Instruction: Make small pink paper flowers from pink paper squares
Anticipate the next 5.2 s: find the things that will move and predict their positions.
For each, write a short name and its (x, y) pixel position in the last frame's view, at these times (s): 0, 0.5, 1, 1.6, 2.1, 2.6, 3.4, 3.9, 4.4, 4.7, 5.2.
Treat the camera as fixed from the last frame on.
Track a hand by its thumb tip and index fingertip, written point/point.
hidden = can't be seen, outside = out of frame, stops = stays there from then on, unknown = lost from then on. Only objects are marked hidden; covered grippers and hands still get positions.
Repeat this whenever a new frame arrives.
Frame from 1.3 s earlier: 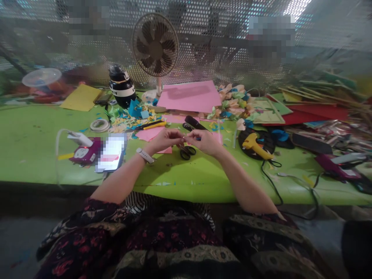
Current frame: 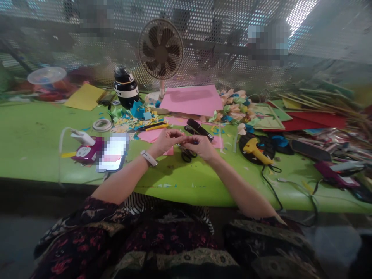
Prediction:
thin pink paper strip: (184, 139) (186, 135) (190, 137) (189, 133) (192, 131) (191, 130) (183, 125) (180, 123) (181, 125) (182, 123) (180, 126)
blue quilling tool: hidden hidden (198, 138) (198, 136) (197, 136) (195, 137) (192, 139) (190, 138) stops
left hand: (189, 139)/(184, 139) (185, 132)/(182, 136) (190, 142)/(187, 143) (186, 137)/(185, 138) (187, 138)/(187, 137) (190, 140)/(188, 139) (183, 128)/(175, 133) (180, 126)/(174, 133) (180, 126)/(176, 130) (179, 127)/(177, 127) (180, 126)/(175, 130)
right hand: (180, 145)/(184, 144) (189, 138)/(188, 144) (189, 138)/(185, 133) (196, 132)/(195, 122) (195, 135)/(194, 122) (193, 136)/(192, 121) (184, 138)/(188, 124) (183, 140)/(181, 134) (186, 137)/(182, 135) stops

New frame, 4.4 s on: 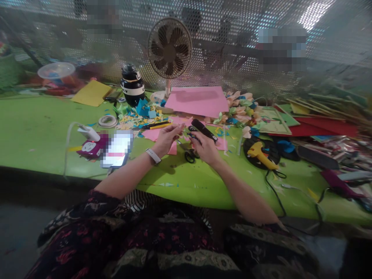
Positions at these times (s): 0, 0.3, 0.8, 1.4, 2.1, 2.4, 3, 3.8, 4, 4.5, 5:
thin pink paper strip: (186, 125) (188, 123) (185, 126) (193, 127) (192, 124) (191, 124) (192, 124) (191, 126) (190, 127) (192, 128) (189, 131)
left hand: (186, 125)/(181, 129) (184, 127)/(182, 127) (185, 126)/(180, 130) (188, 130)/(185, 130) (187, 131)/(187, 128) (188, 131)/(186, 130) (187, 131)/(184, 131) (188, 130)/(186, 130) (188, 129)/(182, 135) (189, 131)/(184, 135) (190, 132)/(185, 133)

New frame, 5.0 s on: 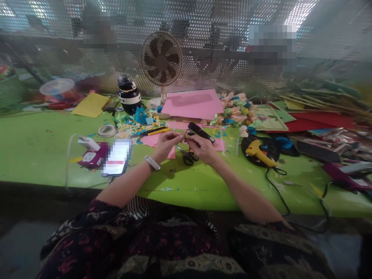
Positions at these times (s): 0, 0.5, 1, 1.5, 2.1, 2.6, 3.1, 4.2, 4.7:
thin pink paper strip: (185, 135) (185, 135) (168, 124) (185, 142) (187, 148) (185, 143) (195, 135) (189, 130) (192, 130)
blue quilling tool: (192, 140) (192, 140) (195, 138) (194, 142) (194, 142) (193, 144) (200, 138) (195, 139) (195, 140)
left hand: (185, 136)/(182, 137) (184, 136)/(181, 138) (171, 122)/(166, 129) (184, 137)/(181, 143) (185, 135)/(182, 142) (184, 136)/(183, 136) (193, 146)/(193, 144) (187, 138)/(185, 137) (187, 138)/(185, 139)
right hand: (185, 142)/(184, 143) (187, 140)/(185, 143) (195, 139)/(195, 142) (187, 144)/(187, 146) (185, 144)/(188, 146) (184, 146)/(186, 148) (196, 133)/(198, 135) (189, 138)/(191, 147) (189, 140)/(190, 149)

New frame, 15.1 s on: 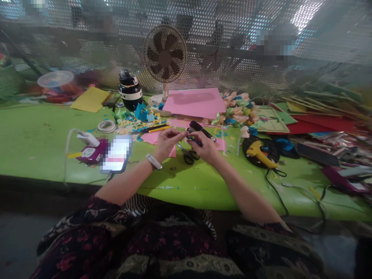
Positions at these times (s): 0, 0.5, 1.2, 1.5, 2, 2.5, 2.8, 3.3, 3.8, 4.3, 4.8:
thin pink paper strip: (188, 133) (189, 131) (178, 126) (179, 127) (181, 129) (179, 125) (192, 134) (190, 139) (191, 133) (193, 133) (194, 133)
blue quilling tool: (194, 139) (194, 136) (191, 137) (190, 137) (191, 139) (196, 139) (201, 134) (197, 140) (198, 139) (200, 136) (203, 135)
left hand: (187, 134)/(181, 137) (188, 134)/(186, 134) (181, 126)/(178, 128) (183, 127)/(179, 129) (184, 128)/(180, 130) (181, 126)/(179, 128) (187, 137)/(186, 141) (188, 139)/(187, 143) (187, 134)/(187, 135) (190, 138)/(190, 141) (191, 140)/(189, 142)
right hand: (187, 141)/(186, 137) (191, 138)/(187, 139) (191, 138)/(190, 143) (190, 138)/(189, 143) (187, 141)/(189, 142) (194, 141)/(196, 141) (197, 138)/(195, 140) (189, 145)/(189, 145) (191, 141)/(191, 143) (192, 137)/(191, 138) (193, 136)/(193, 136)

